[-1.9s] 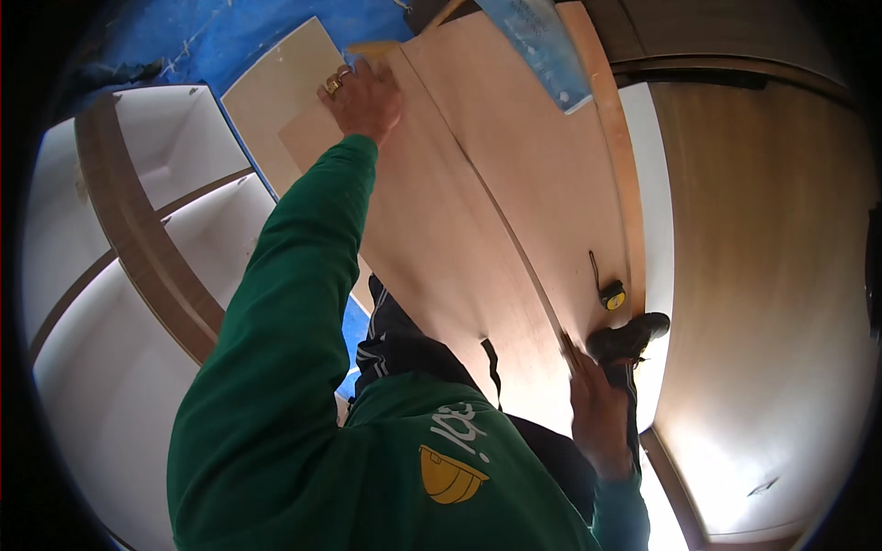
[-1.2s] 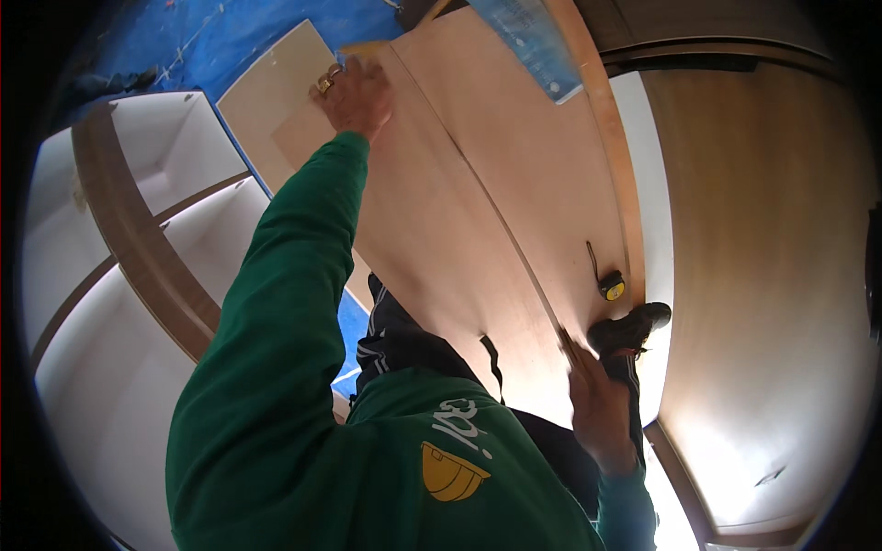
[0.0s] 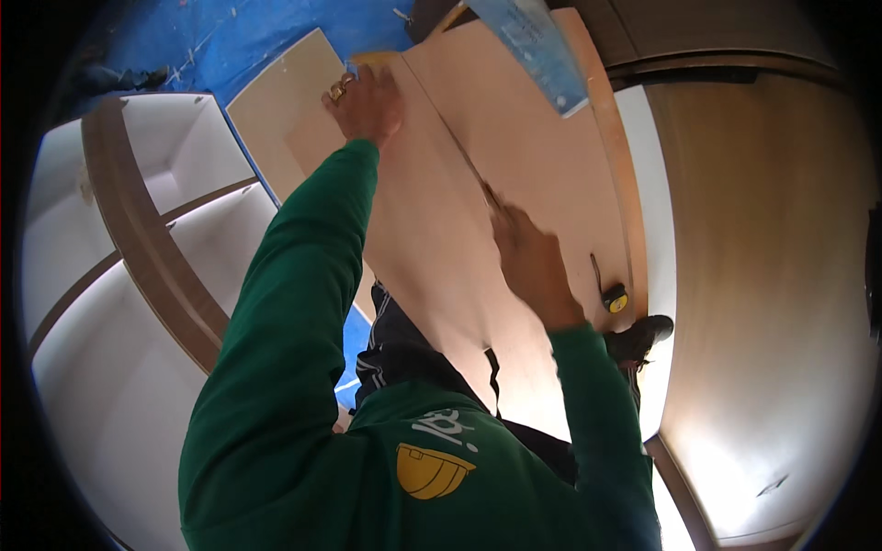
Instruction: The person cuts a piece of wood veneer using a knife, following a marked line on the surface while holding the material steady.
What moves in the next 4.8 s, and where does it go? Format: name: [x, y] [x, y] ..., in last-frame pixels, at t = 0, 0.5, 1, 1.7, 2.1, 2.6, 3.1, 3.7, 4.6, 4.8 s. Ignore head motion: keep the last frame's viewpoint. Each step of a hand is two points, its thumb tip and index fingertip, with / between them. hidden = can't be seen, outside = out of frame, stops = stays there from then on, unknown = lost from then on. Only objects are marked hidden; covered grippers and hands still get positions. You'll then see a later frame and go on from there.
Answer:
hand saw with wooden handle: [487, 190] [494, 209] [569, 343] [570, 348] [482, 181] [500, 210] [569, 348] [561, 318] [481, 177] [481, 177]
right hand: [504, 243]/[510, 226] [517, 263]/[523, 246] [579, 381]/[584, 352] [581, 392]/[586, 368] [499, 227]/[505, 220] [513, 256]/[518, 236] [579, 397]/[583, 371] [570, 358]/[573, 334] [485, 202]/[498, 191] [486, 204]/[500, 193]

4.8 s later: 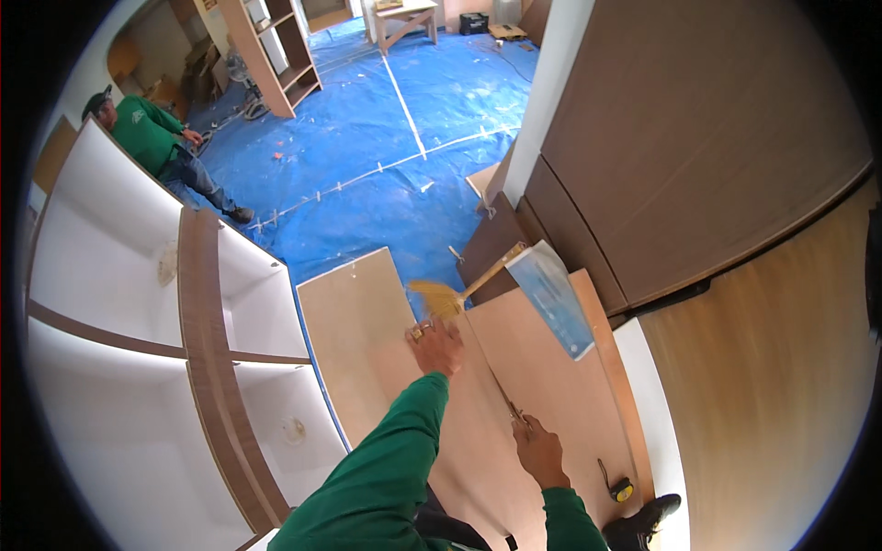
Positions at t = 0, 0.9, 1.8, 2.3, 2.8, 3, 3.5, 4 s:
hand saw with wooden handle: [513, 408] [526, 431] stops
left hand: [452, 324]/[434, 318] [451, 324]/[432, 309] [409, 481]/[421, 466] [432, 449]/[436, 439] [433, 420]/[452, 379] [434, 423]/[451, 380] [438, 431]/[453, 385] [441, 426]/[453, 382]
right hand: [515, 427]/[526, 419] [557, 509]/[585, 486] outside outside outside stops

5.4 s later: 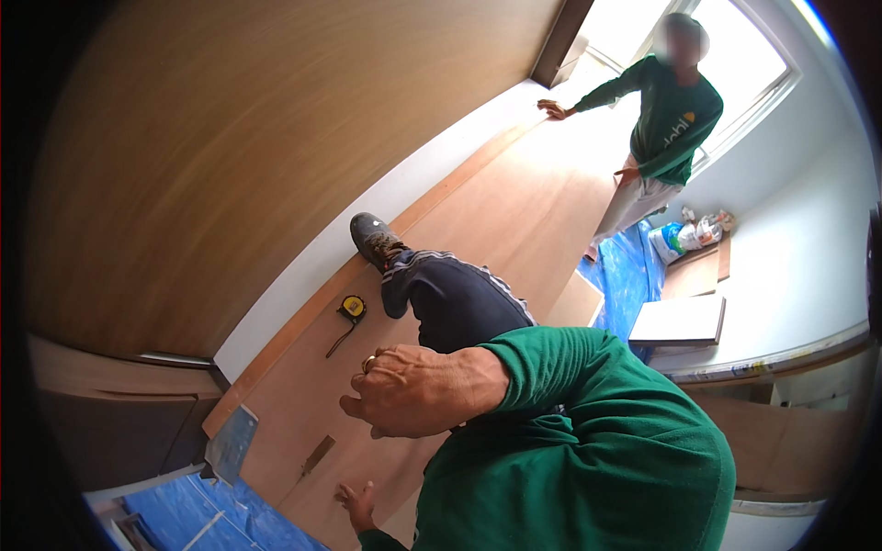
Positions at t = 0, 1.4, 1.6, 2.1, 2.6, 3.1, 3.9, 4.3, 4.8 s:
left hand: [370, 486]/[338, 486] [392, 472]/[355, 472] [381, 465]/[348, 469] [382, 462]/[346, 465] [376, 463]/[345, 462] [385, 465]/[349, 465] unknown
right hand: [387, 431]/[372, 401] [395, 412]/[366, 381] [384, 409]/[350, 389] [370, 415]/[347, 397] [368, 416]/[346, 389] [350, 415]/[323, 406] unknown

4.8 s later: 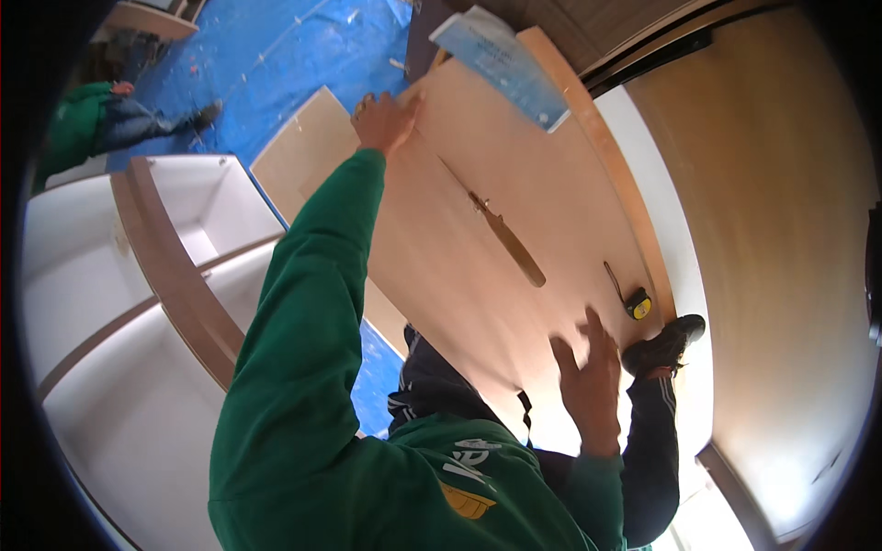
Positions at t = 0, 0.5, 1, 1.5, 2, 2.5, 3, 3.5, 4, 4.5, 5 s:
hand saw with wooden handle: [504, 236] [491, 220] [544, 292] [566, 322] [492, 217] [591, 356] [487, 215] [526, 265] [599, 371] [525, 268] [489, 218]
right hand: [552, 344]/[588, 309] [503, 253]/[519, 237] [547, 323]/[550, 294] [575, 363]/[575, 339] [497, 245]/[510, 221] [613, 398]/[605, 368] [508, 256]/[513, 237] [545, 306]/[546, 284] [612, 413]/[612, 387] [545, 314]/[546, 296] [509, 258]/[516, 247]

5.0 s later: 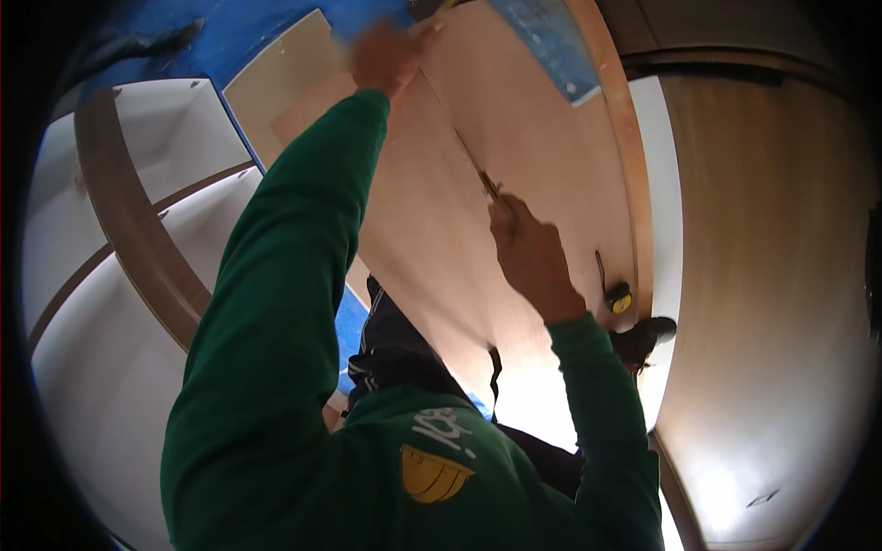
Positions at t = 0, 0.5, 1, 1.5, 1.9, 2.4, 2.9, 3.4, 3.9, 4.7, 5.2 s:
hand saw with wooden handle: [489, 186] [573, 355] [568, 344] [495, 196] [573, 361] [566, 340] [489, 188] [535, 273] [494, 204] [498, 201] [586, 382]
left hand: [439, 28]/[385, 18] [439, 30]/[390, 26] [440, 29]/[390, 24] [441, 32]/[390, 24] [439, 31]/[389, 26] [440, 30]/[386, 18] [441, 28]/[389, 20] [439, 36]/[392, 22] [432, 27]/[392, 38] [430, 20]/[408, 33] [425, 22]/[413, 27]
right hand: [505, 235]/[513, 222] [576, 395]/[581, 363] [577, 390]/[575, 361] [509, 250]/[516, 231] [574, 399]/[579, 366] [571, 383]/[573, 352] [502, 231]/[511, 214] [537, 305]/[540, 277] [498, 227]/[502, 215] [503, 217]/[506, 216] [594, 416]/[596, 386]

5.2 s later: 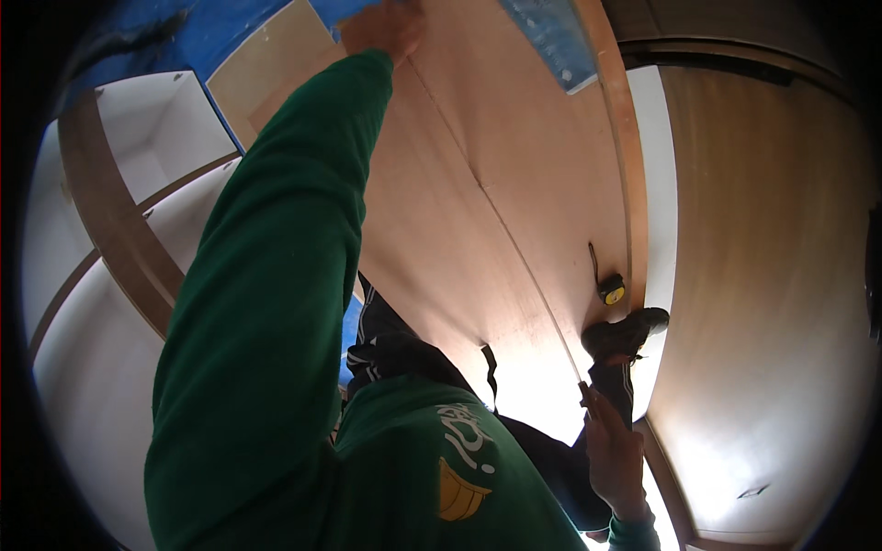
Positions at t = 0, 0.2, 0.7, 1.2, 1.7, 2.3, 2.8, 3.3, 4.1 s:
hand saw with wooden handle: [579, 380] [519, 260] [573, 384] [519, 258] [475, 188] [515, 242] stops
left hand: [412, 6]/[399, 11] [409, 8]/[401, 3] [408, 11]/[403, 0] [408, 9]/[399, 4] [411, 13]/[403, 3] outside [448, 3]/outside outside outside
right hand: [587, 416]/[589, 384] [527, 300]/[531, 271] [579, 414]/[575, 389] [530, 298]/[528, 270] [488, 232]/[486, 209] [527, 333]/[577, 303] [598, 407]/[613, 385] outside [705, 550]/[718, 548]

